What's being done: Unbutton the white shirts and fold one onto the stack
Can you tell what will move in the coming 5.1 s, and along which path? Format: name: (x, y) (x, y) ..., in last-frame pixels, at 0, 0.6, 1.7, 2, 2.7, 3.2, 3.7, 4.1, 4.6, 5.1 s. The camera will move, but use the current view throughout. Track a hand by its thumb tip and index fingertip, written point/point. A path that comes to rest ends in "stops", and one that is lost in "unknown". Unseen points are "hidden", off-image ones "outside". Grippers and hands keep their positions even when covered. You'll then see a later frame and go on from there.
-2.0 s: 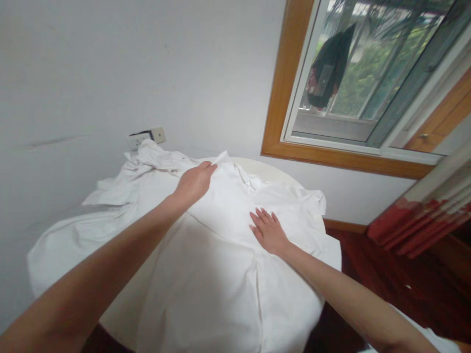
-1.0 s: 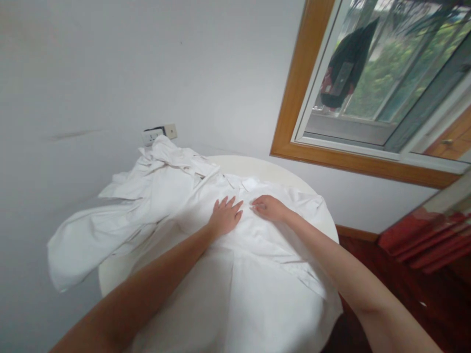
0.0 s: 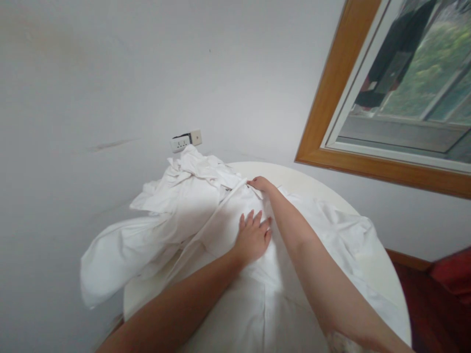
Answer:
white button-up shirt: (265, 275) (267, 275) (267, 273) (267, 274) (267, 272) (267, 273) (266, 274) (267, 273) (271, 272) (274, 278)
right hand: (246, 182)/(252, 185) (256, 175)/(259, 177) (326, 202)/(323, 201) (337, 209)/(343, 214) (346, 189)/(348, 187) (293, 214)/(295, 214) (332, 222)/(327, 211) (355, 207)/(351, 210) (379, 189)/(376, 187) (301, 239)/(302, 224)

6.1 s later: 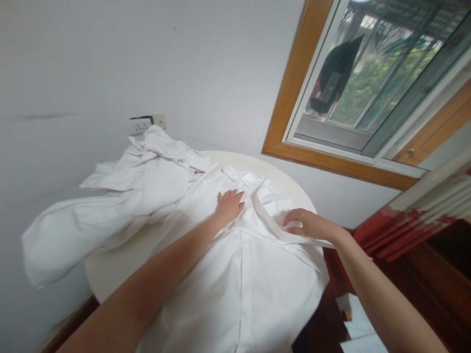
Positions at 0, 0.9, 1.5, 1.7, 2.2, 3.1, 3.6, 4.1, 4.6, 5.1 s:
left hand: (243, 203)/(243, 193) (213, 200)/(220, 196) (208, 216)/(216, 206) (205, 214)/(217, 206) (216, 213)/(221, 208) (214, 213)/(219, 205) (214, 215)/(219, 207) (214, 211)/(220, 206) (203, 212)/(211, 209) (201, 211)/(210, 208)
right hand: (288, 229)/(285, 229) (234, 202)/(231, 205) (276, 184)/(272, 183) (273, 184)/(268, 181) (270, 181)/(268, 182) (279, 179)/(279, 179) (283, 180)/(282, 181) (271, 192)/(274, 187) (278, 191)/(278, 189) (284, 190)/(289, 193)

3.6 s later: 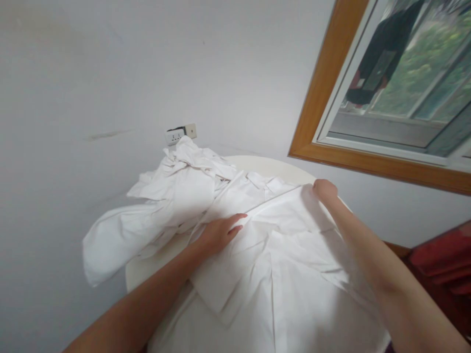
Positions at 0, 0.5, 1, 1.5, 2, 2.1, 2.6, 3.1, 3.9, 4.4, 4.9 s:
white button-up shirt: (272, 257) (273, 258) (272, 260) (272, 259) (274, 259) (273, 258) (288, 262) (297, 262) (291, 261) (290, 257) (289, 257)
left hand: (241, 227)/(245, 216) (240, 222)/(246, 215) (229, 222)/(237, 218) (227, 222)/(236, 217) (240, 226)/(248, 219) (251, 237)/(259, 225) (273, 259)/(276, 235) (279, 256)/(282, 232) (259, 195)/(254, 185) (270, 194)/(268, 185) (270, 190)/(268, 182)
right hand: (316, 186)/(315, 187) (302, 200)/(305, 193) (311, 199)/(310, 197) (319, 198)/(324, 202) (320, 196)/(324, 198) (311, 197)/(312, 198) (306, 209)/(304, 199) (280, 219)/(277, 206) stops

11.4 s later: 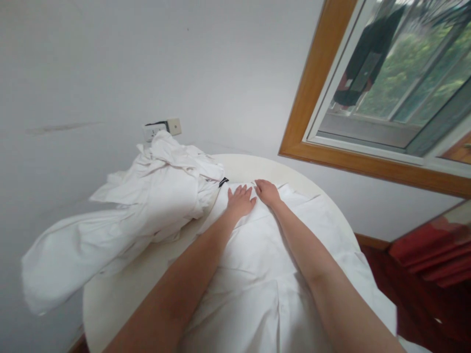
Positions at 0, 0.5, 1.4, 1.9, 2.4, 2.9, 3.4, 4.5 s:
white button-up shirt: (278, 269) (279, 269) (280, 273) (276, 256) (275, 239) (276, 228) (275, 219) (277, 207)
left hand: (255, 198)/(253, 189) (255, 198)/(252, 189) (255, 197)/(252, 188) (256, 186)/(255, 180) (261, 217)/(258, 203) (263, 201)/(261, 191) (266, 221)/(265, 208) (259, 216)/(266, 211)
right hand: (256, 187)/(255, 182) (260, 186)/(264, 177) (288, 196)/(288, 184) unknown

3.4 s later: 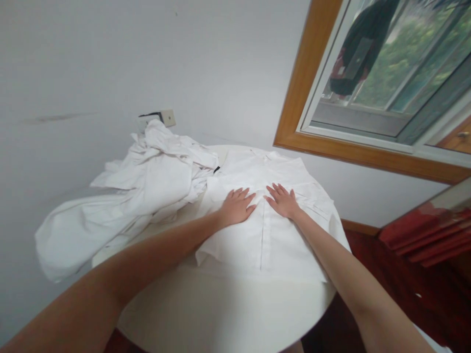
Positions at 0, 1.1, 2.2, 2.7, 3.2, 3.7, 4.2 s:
white button-up shirt: (265, 204) (266, 192) (267, 196) stops
left hand: (256, 205)/(255, 194) (249, 200)/(256, 196) (249, 239)/(251, 238) (251, 241)/(251, 241) (264, 251)/(265, 251) (211, 233)/(223, 221) (187, 234)/(209, 227)
right hand: (266, 198)/(267, 188) (279, 219)/(277, 207) (277, 239)/(271, 233) (281, 235)/(274, 231) (277, 242)/(269, 241) (268, 255)/(262, 242) (273, 251)/(263, 244)

